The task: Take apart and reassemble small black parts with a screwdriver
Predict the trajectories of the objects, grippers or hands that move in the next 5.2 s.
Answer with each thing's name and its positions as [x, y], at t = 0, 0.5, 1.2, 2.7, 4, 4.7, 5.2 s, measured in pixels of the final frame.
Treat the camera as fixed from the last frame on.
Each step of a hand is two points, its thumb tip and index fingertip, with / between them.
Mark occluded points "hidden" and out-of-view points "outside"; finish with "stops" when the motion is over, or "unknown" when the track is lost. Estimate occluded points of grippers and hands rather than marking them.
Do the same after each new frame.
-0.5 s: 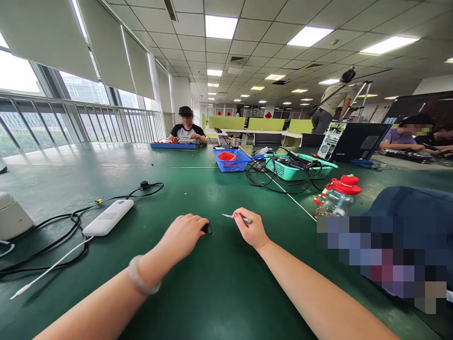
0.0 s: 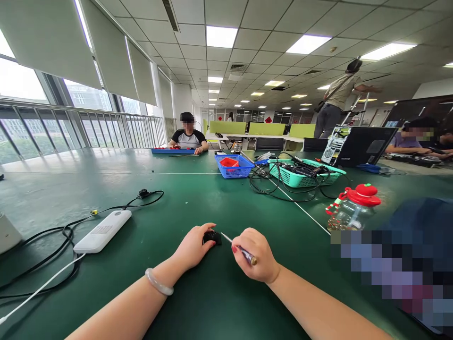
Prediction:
small screwdriver: [239, 248] [229, 266] [225, 270] [244, 240] [233, 255] [236, 246] [244, 228]
left hand: [211, 242]/[215, 226] [212, 244]/[218, 231] [210, 246]/[216, 227] [215, 250]/[219, 232] [216, 249]/[220, 233] [219, 249]/[223, 235] [208, 230]/[211, 216]
right hand: [235, 247]/[233, 254] [222, 267]/[224, 269] [221, 271]/[222, 273] [238, 228]/[240, 242] [226, 253]/[227, 263] [227, 241]/[229, 252] [240, 227]/[238, 228]

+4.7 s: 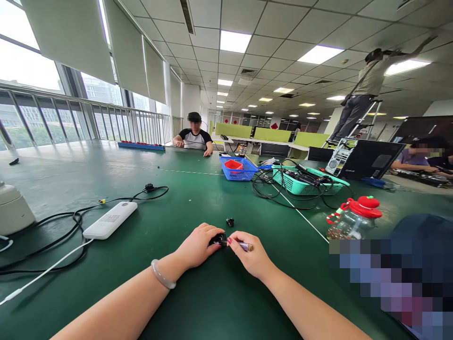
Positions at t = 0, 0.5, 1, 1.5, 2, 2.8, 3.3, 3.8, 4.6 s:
small screwdriver: [238, 244] [246, 228] [242, 229] [240, 231] [241, 233] [250, 241] [247, 238] [245, 233] [241, 241]
small black insert with metal contacts: [230, 222] [230, 222] [230, 222] [227, 226] [226, 229] [226, 235] [226, 235] [225, 236] hidden
left hand: [221, 245]/[225, 233] [211, 227]/[215, 214] [207, 232]/[209, 233] [222, 247]/[222, 240] [217, 240]/[219, 237] [218, 245]/[220, 238] [218, 246]/[221, 238] [215, 242]/[219, 230] [220, 247]/[220, 235]
right hand: [230, 238]/[230, 249] [243, 226]/[240, 228] [239, 230]/[235, 228] [237, 231]/[233, 231] [238, 230]/[234, 234] [247, 229]/[246, 247] [246, 230]/[242, 243] [244, 227]/[240, 236] [239, 233]/[237, 247]

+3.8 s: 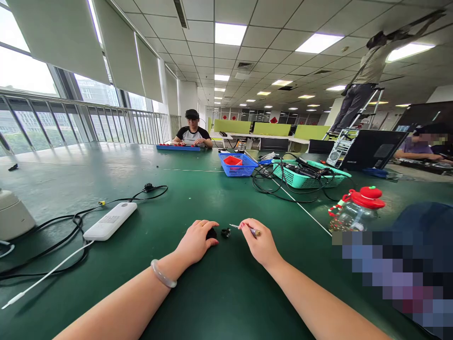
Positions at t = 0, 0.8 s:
small screwdriver: [245, 229] [241, 238]
right hand: [244, 223]/[240, 232] [238, 229]/[237, 243]

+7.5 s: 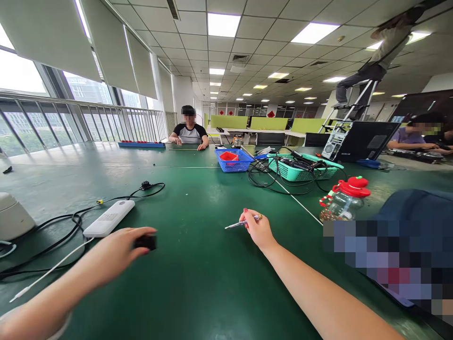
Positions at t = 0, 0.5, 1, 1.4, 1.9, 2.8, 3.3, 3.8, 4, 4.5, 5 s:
small screwdriver: [243, 222] [244, 221] [231, 240] [228, 240] [229, 244] [229, 238] [240, 223] [240, 224] [242, 224] [237, 232] [237, 228]
black plastic housing: [146, 242] [217, 221] [212, 222] [214, 222] [215, 222] [214, 222] [217, 224] stops
left hand: [145, 246]/[153, 232] [220, 227]/[224, 212] [215, 228]/[217, 218] [216, 228]/[218, 220] [216, 227]/[217, 219] [218, 228]/[219, 216] [220, 231]/[221, 214] [219, 232]/[222, 220] stops
right hand: [243, 209]/[241, 224] [242, 212]/[243, 229] [225, 239]/[226, 245] [222, 240]/[225, 246] [221, 247]/[226, 249] [224, 238]/[227, 243] [234, 220]/[234, 228] [235, 215]/[236, 227] [236, 215]/[238, 230] [231, 226]/[233, 239] [232, 223]/[232, 234]

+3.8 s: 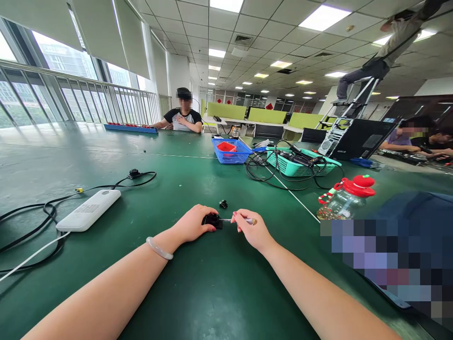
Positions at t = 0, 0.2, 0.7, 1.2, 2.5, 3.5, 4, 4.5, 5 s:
small screwdriver: [239, 221] [241, 221] [235, 230] [236, 226] [237, 219] [238, 210] [240, 212] [235, 213] [247, 207]
black plastic housing: [212, 221] [213, 220] [213, 221] [213, 221] [213, 217] [212, 218] [204, 214] [204, 212] [218, 222]
small black insert with metal contacts: [223, 204] [223, 204] [223, 204] [223, 204] [223, 204] [223, 204] [219, 205] [217, 211] hidden
left hand: [214, 228]/[218, 215] [214, 228]/[218, 215] [215, 228]/[218, 213] [217, 229]/[219, 216] [215, 218]/[220, 213] [218, 223]/[221, 210] [209, 218]/[210, 206] [209, 216]/[211, 203] [223, 226]/[224, 218]
right hand: [233, 211]/[233, 224] [235, 211]/[235, 227] [229, 224]/[230, 238] [231, 221]/[230, 233] [232, 213]/[230, 223] [235, 213]/[232, 209] [238, 211]/[234, 214] [233, 211]/[229, 215] [254, 198]/[246, 206]

